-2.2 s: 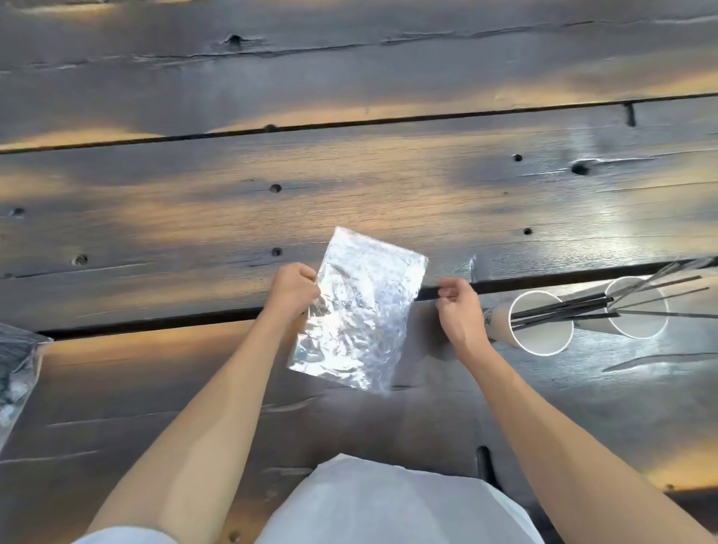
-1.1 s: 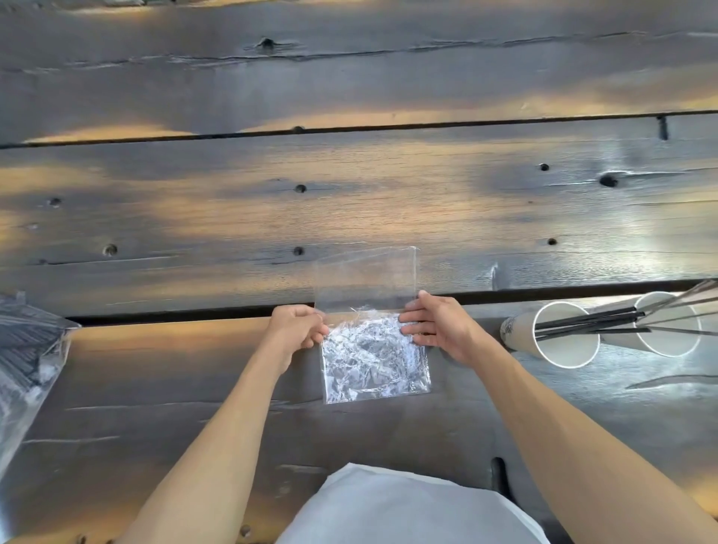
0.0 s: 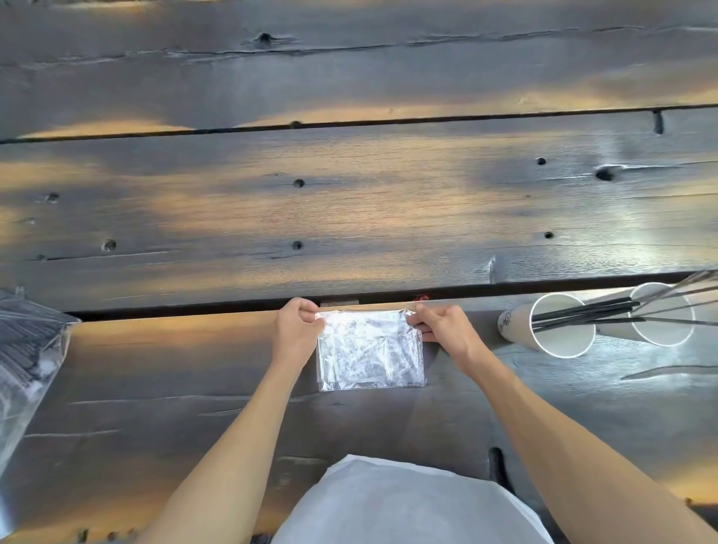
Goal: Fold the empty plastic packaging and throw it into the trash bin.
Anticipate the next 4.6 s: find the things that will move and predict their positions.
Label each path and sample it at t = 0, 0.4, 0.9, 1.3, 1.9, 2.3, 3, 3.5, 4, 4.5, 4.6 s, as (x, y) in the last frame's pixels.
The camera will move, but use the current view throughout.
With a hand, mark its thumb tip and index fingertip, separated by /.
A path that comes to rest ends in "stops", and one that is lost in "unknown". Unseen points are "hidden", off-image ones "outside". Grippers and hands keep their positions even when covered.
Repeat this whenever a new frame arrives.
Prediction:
clear plastic packaging: (370, 350) (372, 352) (373, 357) (373, 358) (373, 350) (377, 349) (346, 383) (305, 512) outside (312, 523) (308, 525)
left hand: (321, 322)/(319, 312) (319, 324)/(321, 313) (340, 329)/(344, 323) (334, 331)/(333, 320) (321, 351)/(312, 334) (339, 364)/(336, 369) (327, 470)/(326, 499) outside outside outside outside
right hand: (417, 308)/(408, 324) (412, 321)/(411, 340) (385, 315)/(372, 324) (402, 319)/(390, 317) (444, 335)/(436, 332) (420, 361)/(430, 363) (407, 409)/(414, 418) outside outside (316, 532)/(314, 541) (316, 534)/(313, 539)

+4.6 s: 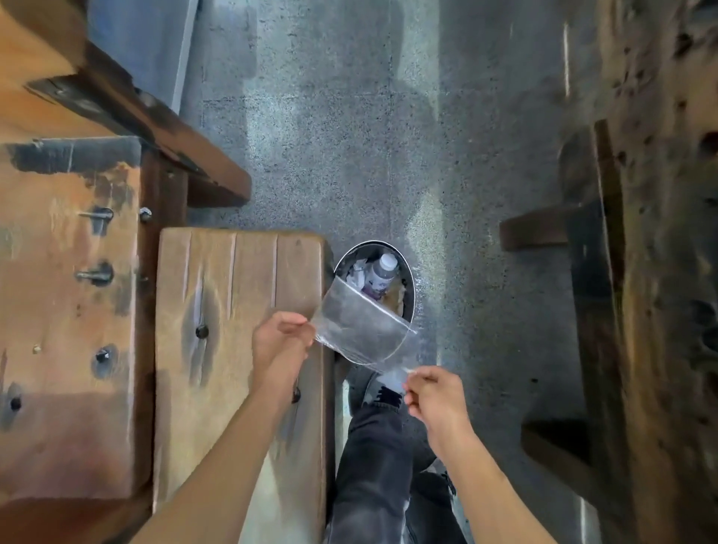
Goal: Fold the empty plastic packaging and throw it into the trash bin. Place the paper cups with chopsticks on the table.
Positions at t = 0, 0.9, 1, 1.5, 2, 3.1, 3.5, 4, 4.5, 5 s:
clear plastic packaging: (366, 329) (357, 311) (357, 311) (357, 311) hidden hidden hidden hidden hidden hidden
left hand: (312, 332)/(308, 323) (329, 282)/(318, 281) (332, 278)/(317, 273) unknown
right hand: (414, 383)/(407, 377) (406, 349)/(400, 342) (414, 330)/(409, 327) unknown

